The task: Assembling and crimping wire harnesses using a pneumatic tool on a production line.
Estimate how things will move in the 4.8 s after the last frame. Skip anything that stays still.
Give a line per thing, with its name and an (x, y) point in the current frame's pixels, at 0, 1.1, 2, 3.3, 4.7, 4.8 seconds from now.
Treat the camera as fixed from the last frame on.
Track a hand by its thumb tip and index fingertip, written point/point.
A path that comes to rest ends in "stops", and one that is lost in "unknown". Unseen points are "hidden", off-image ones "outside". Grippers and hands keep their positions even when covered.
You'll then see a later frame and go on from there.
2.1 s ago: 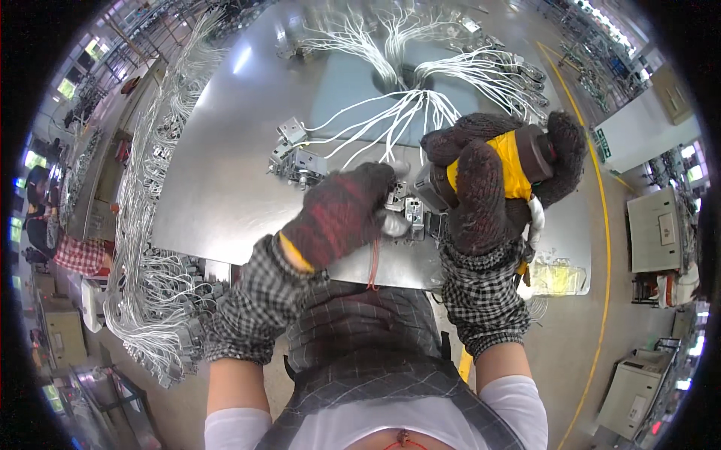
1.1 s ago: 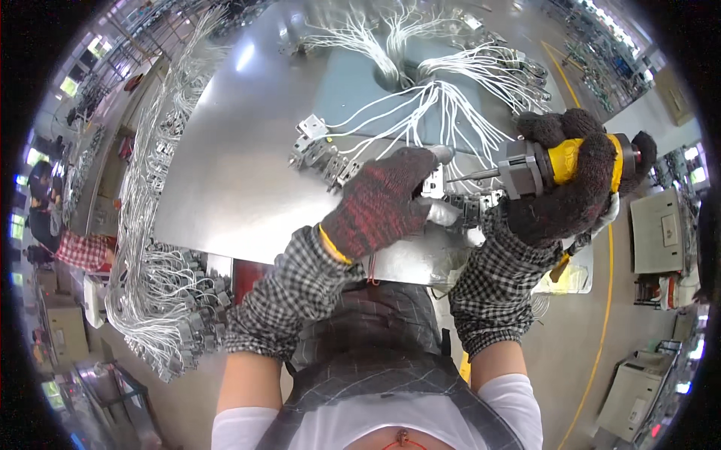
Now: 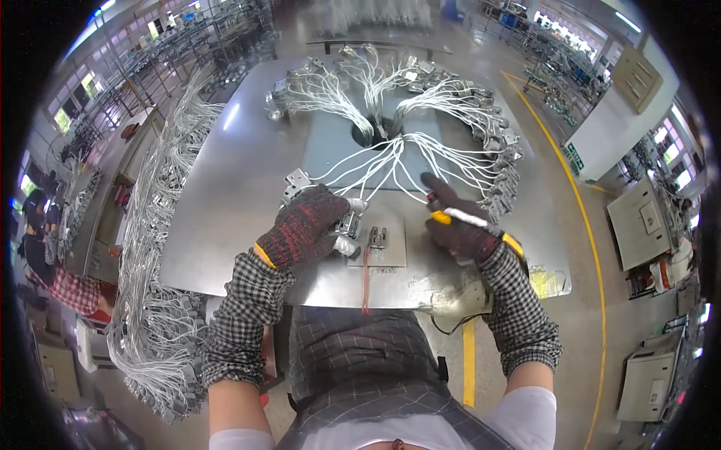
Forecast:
yellow-taped power screwdriver: (442, 214) (435, 188) (480, 175) (452, 186) stops
metal switch with white wire: (350, 222) (377, 232) hidden hidden hidden hidden
left hand: (350, 248)/(358, 206) (380, 248)/(382, 212) (388, 237)/(388, 194) (360, 244)/(359, 218) (387, 252)/(378, 208) (387, 254)/(378, 208)
right hand: (434, 225)/(431, 178) (426, 178)/(476, 132) (484, 153)/(534, 130) (456, 166)/(468, 142) (463, 162)/(517, 131) (456, 163)/(512, 134)

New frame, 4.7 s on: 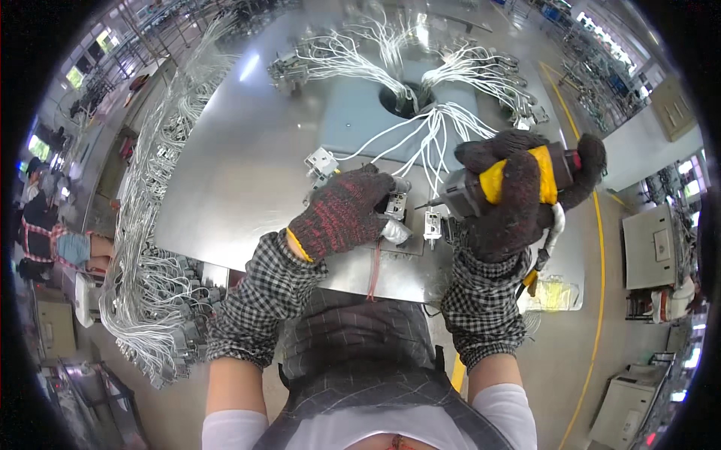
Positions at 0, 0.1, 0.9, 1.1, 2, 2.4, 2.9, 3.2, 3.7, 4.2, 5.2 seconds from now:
yellow-taped power screwdriver: (509, 180) (506, 182) (498, 180) (491, 187) (497, 177) (532, 187) (502, 183) (486, 188) (487, 185) (485, 184) (506, 181)
metal switch with white wire: (395, 206) (394, 204) (401, 213) (397, 211) (379, 204) (415, 216) (399, 211) (398, 212) (436, 235) stops
metal switch with white wire: hidden hidden hidden hidden hidden hidden hidden hidden (373, 213) (337, 185) (394, 213)
left hand: (405, 240)/(401, 187) (405, 242)/(401, 187) (398, 230)/(406, 192) (397, 230)/(406, 196) (385, 239)/(387, 187) (417, 247)/(422, 190) (409, 240)/(410, 191) (393, 241)/(395, 186) (375, 234)/(376, 194) (360, 201)/(365, 182) (401, 238)/(402, 191)
right hand: (525, 162)/(587, 139) (515, 159)/(579, 140) (501, 156)/(570, 127) (497, 177)/(538, 146) (502, 159)/(520, 135) (560, 173)/(541, 150) (501, 157)/(576, 138) (475, 158)/(559, 132) (474, 156)/(558, 131) (472, 159)/(553, 130) (504, 158)/(577, 133)

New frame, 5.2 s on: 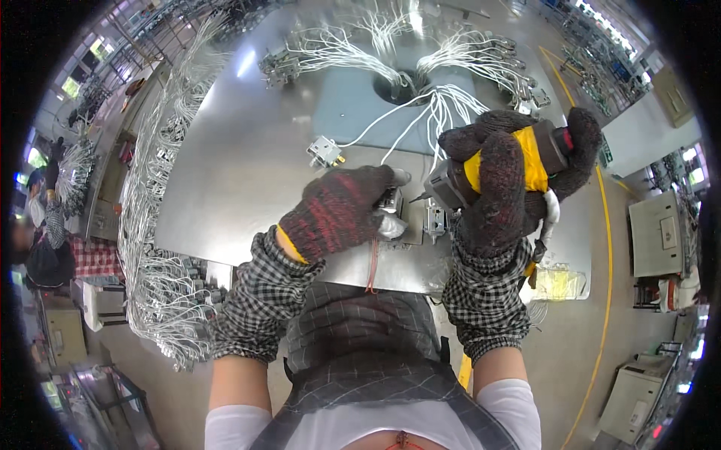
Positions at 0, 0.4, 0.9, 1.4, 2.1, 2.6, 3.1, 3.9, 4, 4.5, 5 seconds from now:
yellow-taped power screwdriver: (501, 164) (480, 170) (483, 168) (512, 165) (483, 173) (538, 156) (605, 191) (601, 219) (599, 211) (571, 150) (568, 152)
bundle of white wires with metal switches: (439, 112) (439, 112) (439, 112) (439, 112) (439, 112) (439, 112) (473, 152) (402, 166) (216, 240) (168, 377) (176, 326)
metal switch with white wire: (324, 152) (324, 152) (368, 165) (376, 196) (392, 198) (413, 210) hidden hidden hidden hidden hidden
left hand: (398, 228)/(398, 179) (381, 213)/(384, 159) (369, 182)/(370, 147) (391, 214)/(391, 168) (392, 228)/(394, 171) (420, 237)/(416, 181) (455, 99)/(459, 110) (214, 109)/(261, 47) (100, 266)/(80, 229) (119, 380)/(114, 373) (117, 326)/(116, 329)
right hand: (497, 138)/(578, 111) (455, 146)/(545, 106) (459, 143)/(546, 102) (518, 137)/(578, 113) (461, 150)/(522, 105) (555, 137)/(575, 109) (636, 196)/(639, 173) (618, 196)/(614, 199) (609, 176)/(602, 182) (561, 119)/(567, 123) (560, 123)/(565, 110)

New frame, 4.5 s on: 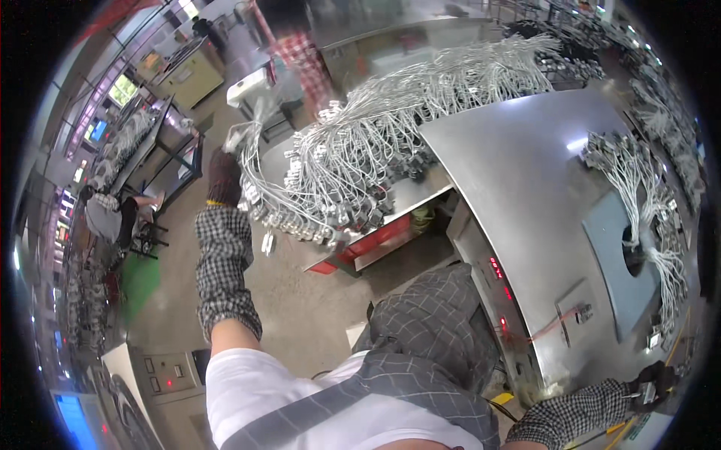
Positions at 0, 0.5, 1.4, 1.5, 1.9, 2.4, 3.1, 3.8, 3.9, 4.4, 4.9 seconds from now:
yellow-taped power screwdriver: (651, 388) (651, 386) (649, 353) (649, 353) (647, 354) (645, 351) (655, 354) (654, 348) (653, 345) (655, 343) (653, 338)
bundle of white wires with metal switches: (287, 197) (334, 180) hidden hidden hidden hidden hidden hidden hidden hidden hidden
bundle of white wires with metal switches: hidden hidden (633, 174) (632, 172) (613, 185) (646, 237) stops
metal switch with white wire: hidden hidden hidden hidden hidden hidden (598, 301) (611, 304) (606, 310) (606, 308) (614, 309)
left hand: (241, 145)/(243, 136) (288, 118)/(281, 118) (628, 233)/(639, 224) (629, 230)/(635, 224) (626, 239)/(625, 228) (594, 305)/(616, 280) (575, 313)/(601, 295) (592, 332)/(606, 302) (586, 334)/(604, 303) (586, 330)/(606, 302) (595, 217)/(606, 185)
right hand: (665, 366)/(665, 371) (665, 366)/(673, 362) (662, 356)/(658, 343) (662, 355)/(660, 340) (661, 355)/(672, 331) (661, 350)/(671, 326) (669, 351)/(680, 329) unknown

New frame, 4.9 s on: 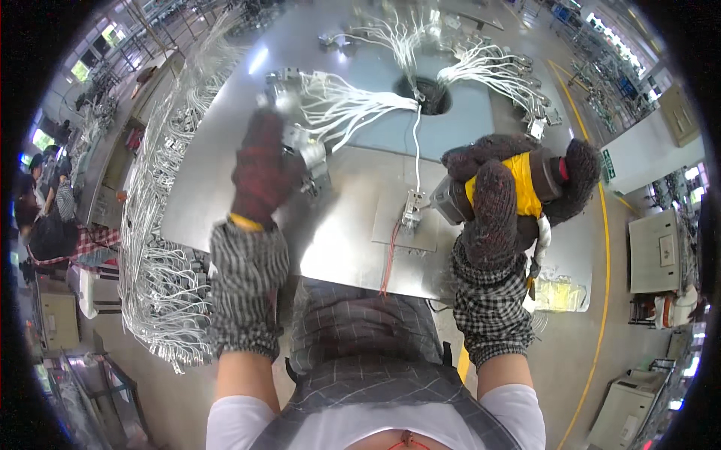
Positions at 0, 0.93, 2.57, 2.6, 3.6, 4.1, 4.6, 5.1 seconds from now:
yellow-taped power screwdriver: (501, 186) (498, 172) (517, 183) (516, 184) (508, 186) (508, 183) (529, 182) (524, 185)
metal switch with white wire: hidden (351, 133) (416, 201) (416, 203) stops
metal switch with white wire: hidden hidden hidden hidden (377, 156) (390, 218) (417, 203) (423, 201)
left hand: (318, 143)/(299, 105) (351, 152)/(356, 119) (421, 234)/(425, 186) (421, 233)/(425, 186) (380, 173)/(375, 136) (396, 245)/(401, 190) (424, 237)/(418, 179) (422, 236)/(424, 187)
right hand: (499, 165)/(579, 143) (483, 148)/(561, 117) (523, 158)/(594, 142) (522, 161)/(593, 142) (488, 164)/(570, 133) (499, 157)/(576, 128) (544, 163)/(603, 145) (528, 161)/(593, 143)

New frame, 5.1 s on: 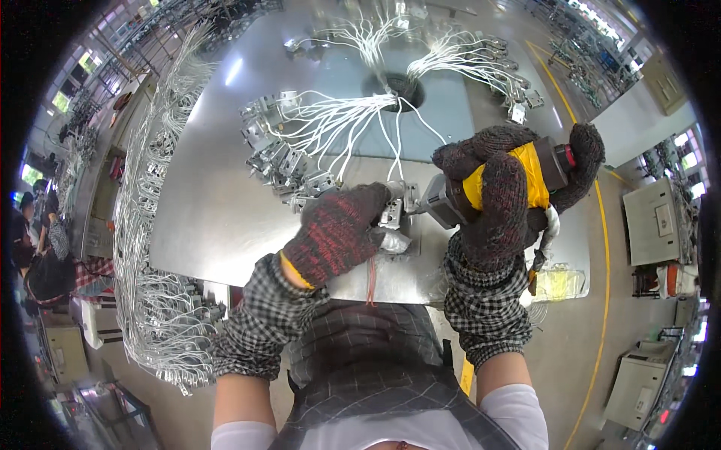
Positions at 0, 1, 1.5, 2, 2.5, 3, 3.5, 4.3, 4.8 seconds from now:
yellow-taped power screwdriver: (501, 182) (479, 189) (472, 208) (519, 179) (505, 185) (479, 192) (487, 187) (531, 175) (507, 186)
metal switch with white wire: (391, 213) (382, 228) (382, 228) hidden hidden hidden hidden hidden hidden
metal switch with white wire: hidden (336, 209) (342, 197) (374, 207) (391, 213) (390, 216) (390, 216) hidden hidden
metal switch with white wire: hidden hidden hidden hidden hidden hidden (318, 186) (406, 209) (392, 208)
left hand: (401, 242)/(399, 191) (296, 207)/(317, 186) (329, 216)/(329, 209) (396, 230)/(392, 177) (404, 245)/(399, 192) (385, 222)/(379, 166) (326, 174)/(320, 143) (412, 239)/(409, 182) (408, 240)/(398, 189)
right hand: (503, 157)/(577, 127) (456, 179)/(554, 126) (432, 195)/(559, 147) (517, 157)/(587, 125) (505, 159)/(582, 132) (452, 170)/(555, 127) (462, 170)/(561, 132) (516, 150)/(588, 116) (500, 162)/(582, 132)

